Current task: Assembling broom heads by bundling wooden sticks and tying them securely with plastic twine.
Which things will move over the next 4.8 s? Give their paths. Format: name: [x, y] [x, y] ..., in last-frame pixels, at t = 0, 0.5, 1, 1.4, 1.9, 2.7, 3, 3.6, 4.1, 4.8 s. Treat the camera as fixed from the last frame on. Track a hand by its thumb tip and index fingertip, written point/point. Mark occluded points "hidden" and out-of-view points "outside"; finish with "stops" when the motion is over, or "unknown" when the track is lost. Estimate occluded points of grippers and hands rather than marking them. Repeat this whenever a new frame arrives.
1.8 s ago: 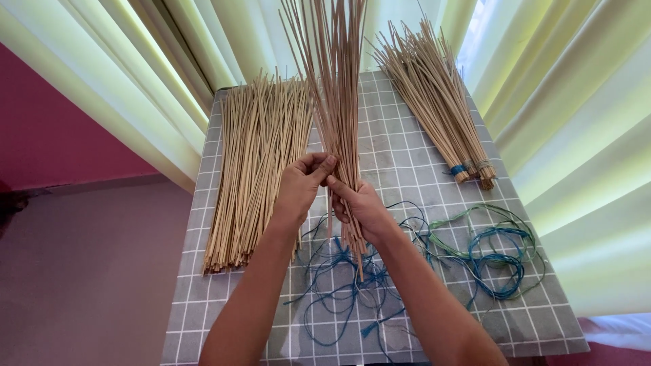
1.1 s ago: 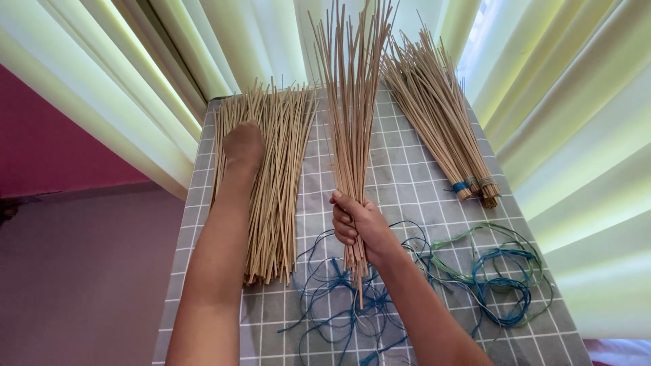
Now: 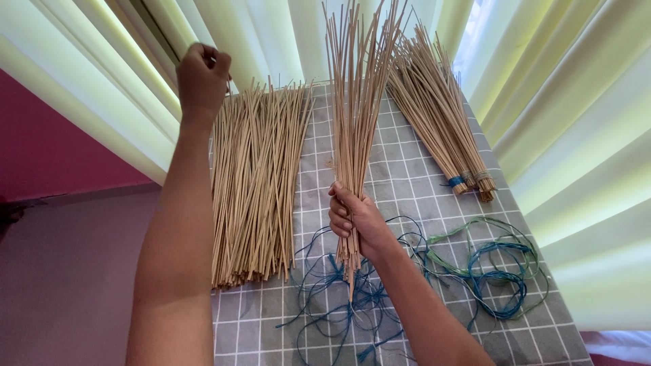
bundle of thin wooden sticks: [354, 142] [332, 143] [344, 140] [356, 136] [343, 139] [351, 140] stops
single thin wooden stick: [229, 86] [303, 117] hidden hidden hidden hidden hidden hidden hidden hidden
left hand: [221, 56]/[220, 61] [279, 66]/[280, 72] [282, 179]/[268, 195] [272, 190]/[266, 203] [319, 168]/[320, 175] [284, 189]/[281, 185] [293, 195]/[289, 187] [268, 173]/[267, 168] [281, 168]/[273, 174] [255, 134]/[260, 144]
right hand: [339, 185]/[331, 195] [332, 196]/[310, 199] [333, 191]/[332, 209] [339, 190]/[335, 204] [332, 190]/[331, 205] [333, 189]/[336, 201] stops

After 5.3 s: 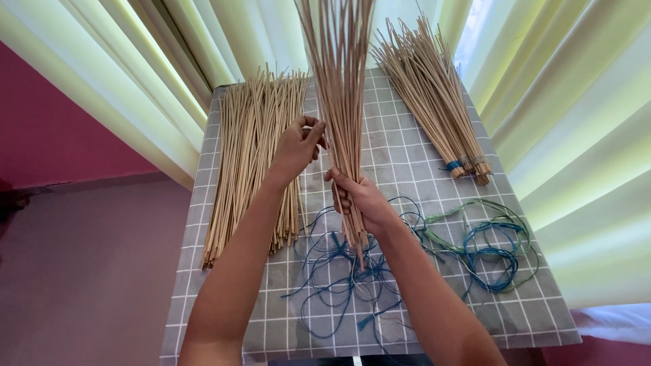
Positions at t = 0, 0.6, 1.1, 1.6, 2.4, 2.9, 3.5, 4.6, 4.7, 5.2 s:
bundle of thin wooden sticks: [344, 122] [390, 101] [299, 70] [308, 73] [310, 76] [311, 82] [258, 120] [324, 124] [327, 125] [331, 131]
left hand: [319, 124]/[320, 128] [307, 164]/[299, 166] [323, 69]/[326, 100] [342, 96]/[331, 95] [335, 114]/[331, 125] [338, 127]/[332, 121] [348, 180]/[348, 166] [355, 358]/[346, 300] stops
right hand: [336, 169]/[330, 178] [371, 141]/[364, 156] [305, 172]/[314, 174] [321, 178]/[321, 175] [319, 181]/[325, 175] [324, 185]/[331, 186] [339, 230]/[346, 235] [340, 212]/[352, 234] stops

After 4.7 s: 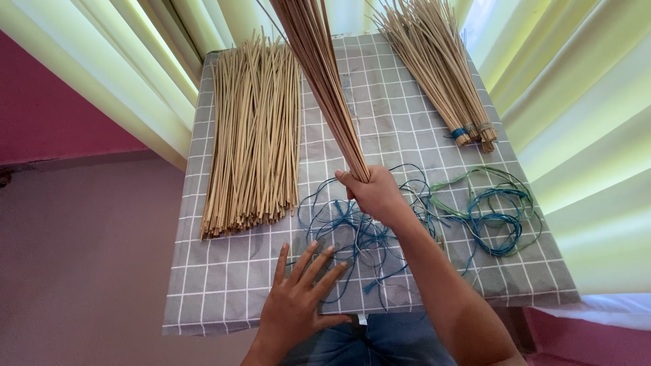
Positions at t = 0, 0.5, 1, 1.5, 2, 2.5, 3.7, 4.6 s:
bundle of thin wooden sticks: [325, 83] [330, 89] [336, 96] [379, 118] [280, 145] [327, 77] [291, 83] [319, 66]
left hand: [356, 319]/[345, 263] [355, 321]/[345, 266] [352, 323]/[344, 268] [349, 333]/[345, 280] [324, 171]/[336, 158] [354, 93]/[347, 118] [324, 96]/[330, 116] [338, 90]/[336, 116]
right hand: [339, 175]/[350, 196] [338, 179]/[351, 200] [343, 186]/[356, 206] [367, 198]/[382, 216] [304, 262]/[328, 273] [323, 180]/[319, 174] [325, 182]/[336, 177] [325, 165]/[328, 163]

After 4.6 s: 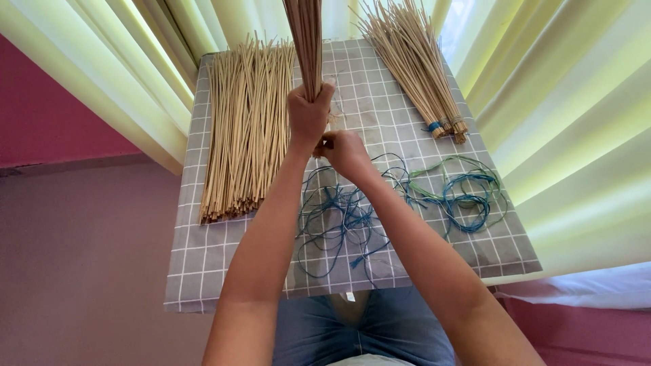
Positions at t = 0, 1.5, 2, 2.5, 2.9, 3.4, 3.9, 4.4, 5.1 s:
bundle of thin wooden sticks: [309, 59] [196, 144] [200, 147] [201, 146] [202, 146] [198, 149] [242, 114] [219, 149] [216, 182]
left hand: [326, 80]/[325, 104] [260, 144]/[258, 176] [263, 148]/[262, 180] [265, 150]/[262, 181] [267, 151]/[265, 181] [265, 151]/[264, 182] [247, 161]/[256, 158] [324, 174]/[329, 179] [327, 189]/[318, 188]
right hand: [316, 153]/[318, 151] [323, 211]/[331, 211] [322, 215]/[330, 215] [323, 217]/[332, 218] [323, 217]/[332, 219] [322, 216]/[332, 218] [336, 197]/[348, 204] [329, 222]/[344, 222] [335, 219]/[345, 204]

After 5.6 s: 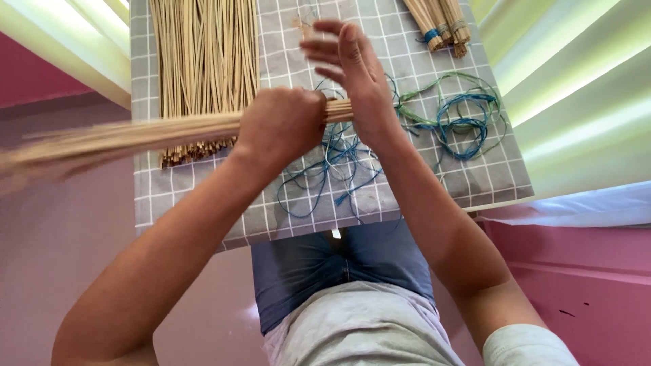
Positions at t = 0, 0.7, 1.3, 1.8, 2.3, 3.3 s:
bundle of thin wooden sticks: [178, 131] [172, 160] [188, 162] [207, 141] [184, 132] [144, 141]
blue plastic twine: [341, 158] [354, 135] [352, 141] [357, 126] [355, 129] [351, 123]
left hand: [308, 106]/[296, 118] [285, 125]/[282, 120] [293, 129]/[295, 109] [312, 93]/[308, 77] [288, 74]/[280, 69] [245, 65]/[229, 41]
right hand: [353, 38]/[316, 26] [382, 80]/[380, 84] [338, 105]/[334, 103] [329, 36]/[324, 22] [353, 47]/[344, 40] [394, 64]/[398, 70]

